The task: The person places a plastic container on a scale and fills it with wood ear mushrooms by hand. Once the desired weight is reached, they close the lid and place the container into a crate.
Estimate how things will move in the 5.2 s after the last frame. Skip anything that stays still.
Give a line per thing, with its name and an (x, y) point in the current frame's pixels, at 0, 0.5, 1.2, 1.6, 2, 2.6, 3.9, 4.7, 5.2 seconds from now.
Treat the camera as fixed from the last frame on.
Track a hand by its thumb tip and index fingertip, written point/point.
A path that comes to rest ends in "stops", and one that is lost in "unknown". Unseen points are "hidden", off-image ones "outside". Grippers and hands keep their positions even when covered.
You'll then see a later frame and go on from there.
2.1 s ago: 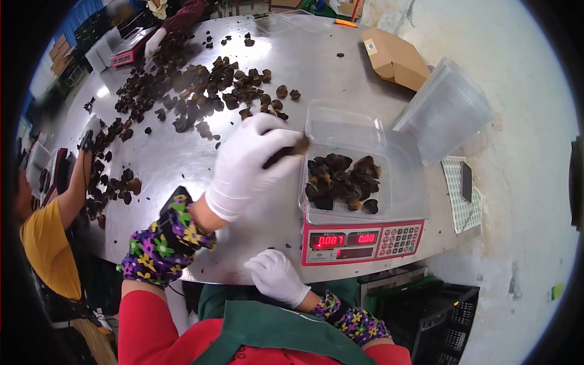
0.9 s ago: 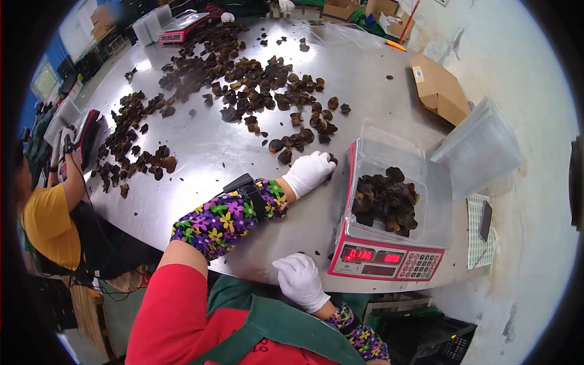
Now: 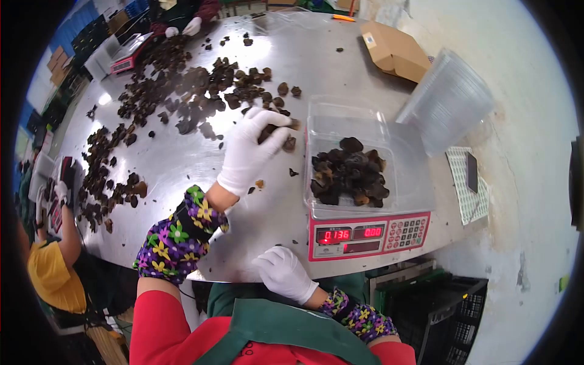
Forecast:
handful of wood ear mushrooms: (274, 131) (342, 167) (339, 184) (339, 184) (339, 184) (339, 184) (339, 184) hidden hidden
handful of wood ear mushrooms: hidden (258, 133) (258, 133) (258, 133) (258, 133) (258, 133) (339, 151) hidden hidden
left hand: (285, 133)/(286, 125) (368, 189)/(372, 139) (352, 198)/(355, 147) (224, 206)/(232, 201) (256, 214)/(259, 203) (226, 194)/(226, 184) (333, 161)/(342, 138) (349, 183)/(343, 135) (231, 262)/(226, 248)
right hand: (264, 269)/(258, 262) (264, 270)/(259, 263) (263, 270)/(258, 263) (296, 281)/(288, 277) (382, 252)/(377, 243) (365, 195)/(357, 185) (398, 242)/(394, 233) (266, 272)/(258, 269) (256, 265)/(245, 253)

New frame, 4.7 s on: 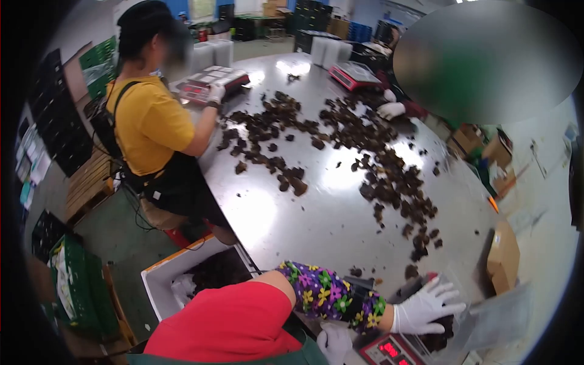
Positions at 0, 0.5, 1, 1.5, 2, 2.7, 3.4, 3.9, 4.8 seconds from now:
clear plastic clamshell container: (442, 328) (442, 328) (442, 328) (442, 328) (442, 328) (442, 328) (442, 329) (431, 334) hidden
left hand: (439, 328)/(462, 303) (320, 307)/(327, 297) (320, 308)/(325, 300) (319, 306)/(324, 298) (320, 295)/(326, 289) (407, 312)/(404, 303) (420, 318)/(417, 313) (404, 323)/(408, 318) outside
right hand: (323, 332)/(323, 326) (319, 321)/(327, 309) (316, 318)/(328, 305) (317, 319)/(328, 305) (365, 358)/(369, 347) (479, 332)/(475, 326) (459, 347)/(462, 338) outside/(426, 362) unknown

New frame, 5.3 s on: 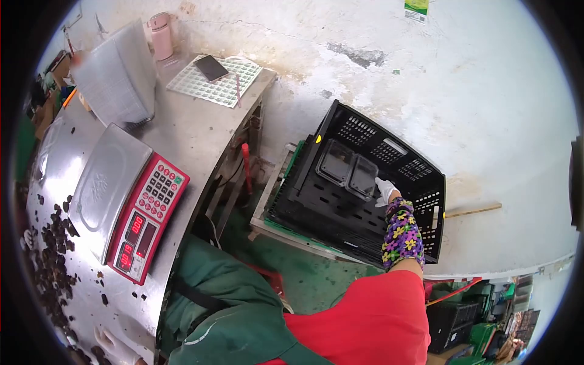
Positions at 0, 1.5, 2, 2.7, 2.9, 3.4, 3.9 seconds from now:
clear plastic clamshell container: hidden hidden (128, 66) (102, 198) stops
left hand: (102, 331)/(94, 325) (127, 346)/(118, 347) (127, 345)/(119, 346) (128, 343)/(119, 343) (116, 350)/(108, 351) (102, 293)/(83, 286) (93, 282)/(82, 265)
right hand: (374, 178)/(380, 182) (112, 38)/(109, 33) (132, 28)/(138, 24) (121, 211)/(115, 209) (107, 242)/(88, 225) (151, 316)/(122, 295) (141, 305)/(117, 282)

